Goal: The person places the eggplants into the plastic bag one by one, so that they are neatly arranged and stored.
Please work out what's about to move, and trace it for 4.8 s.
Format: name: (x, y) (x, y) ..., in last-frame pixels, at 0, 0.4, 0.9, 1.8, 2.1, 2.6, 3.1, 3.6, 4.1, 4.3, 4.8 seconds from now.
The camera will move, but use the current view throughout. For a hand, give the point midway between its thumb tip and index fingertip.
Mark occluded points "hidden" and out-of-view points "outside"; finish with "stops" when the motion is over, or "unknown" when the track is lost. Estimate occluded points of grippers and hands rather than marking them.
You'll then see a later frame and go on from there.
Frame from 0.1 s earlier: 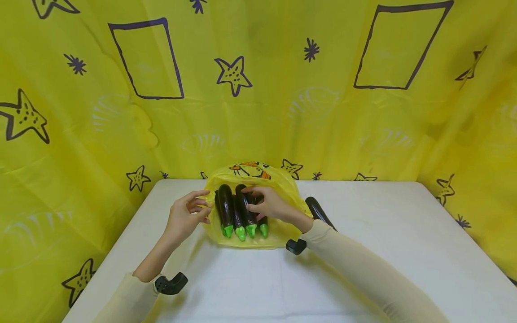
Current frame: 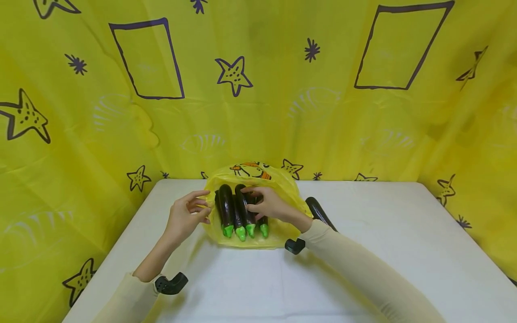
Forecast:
right hand: (247, 200) (244, 200) (242, 200) (246, 203) (251, 210) (259, 213) (279, 199) (301, 189) (316, 192) (319, 195) (324, 207)

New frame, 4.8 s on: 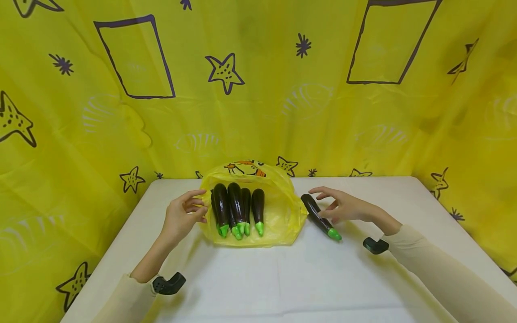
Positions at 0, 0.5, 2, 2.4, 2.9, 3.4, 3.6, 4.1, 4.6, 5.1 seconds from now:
dark purple eggplant with green stem: (319, 216) (319, 217) (319, 218) (320, 218) (322, 214) (315, 217) (308, 220) (291, 223) (274, 218) (260, 213)
right hand: (319, 204) (319, 211) (319, 212) (320, 212) (324, 209) (318, 213) (311, 214) (294, 217) (277, 212) (263, 205)

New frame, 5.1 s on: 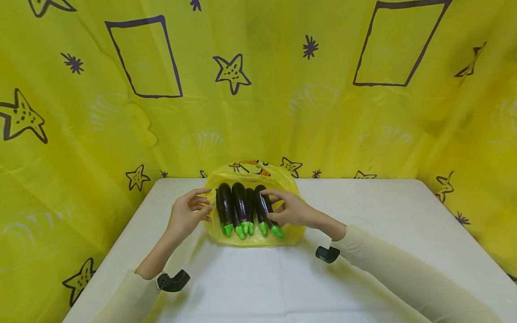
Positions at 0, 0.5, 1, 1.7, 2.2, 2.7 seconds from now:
dark purple eggplant with green stem: (267, 211) (258, 207) (258, 205) (257, 205) (256, 205) hidden
right hand: (267, 205) (259, 199) stops

